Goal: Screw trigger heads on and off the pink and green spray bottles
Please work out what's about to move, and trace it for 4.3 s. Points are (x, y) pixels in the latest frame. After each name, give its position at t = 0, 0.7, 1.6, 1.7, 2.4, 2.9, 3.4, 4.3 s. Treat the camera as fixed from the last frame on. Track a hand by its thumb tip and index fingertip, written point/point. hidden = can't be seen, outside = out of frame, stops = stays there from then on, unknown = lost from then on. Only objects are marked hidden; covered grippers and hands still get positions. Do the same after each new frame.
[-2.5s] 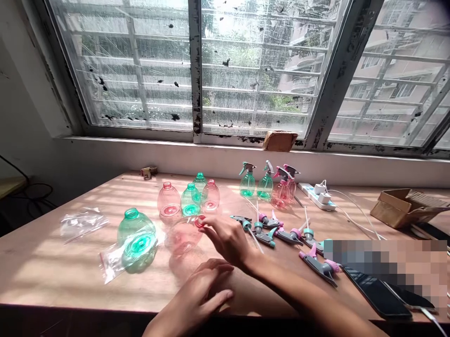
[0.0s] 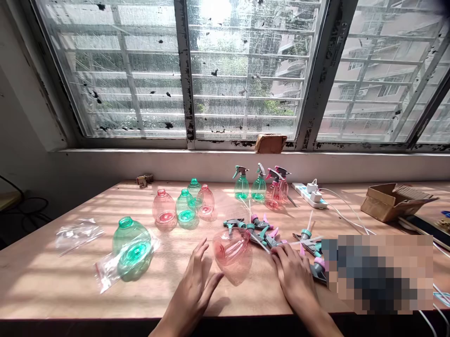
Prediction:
large translucent pink spray bottle: (233, 256) (237, 270) (225, 259) (225, 258) (225, 259) (229, 263) (231, 267) (236, 265)
pink and grey trigger head: (274, 241) (280, 249) (303, 248) (309, 251) (274, 263) (274, 269) (279, 268) (280, 263)
left hand: (215, 271)/(209, 241) (219, 276)/(221, 248) (217, 276)/(210, 243) (216, 274)/(208, 242) (217, 274)/(208, 242) (219, 281)/(212, 244) (213, 271)/(214, 246) (221, 286)/(215, 246)
right hand: (274, 254)/(269, 253) (280, 255)/(275, 241) (299, 250)/(289, 252) (309, 246)/(298, 253) (268, 265)/(264, 266) (264, 278)/(258, 267) (270, 274)/(263, 265) (271, 264)/(266, 264)

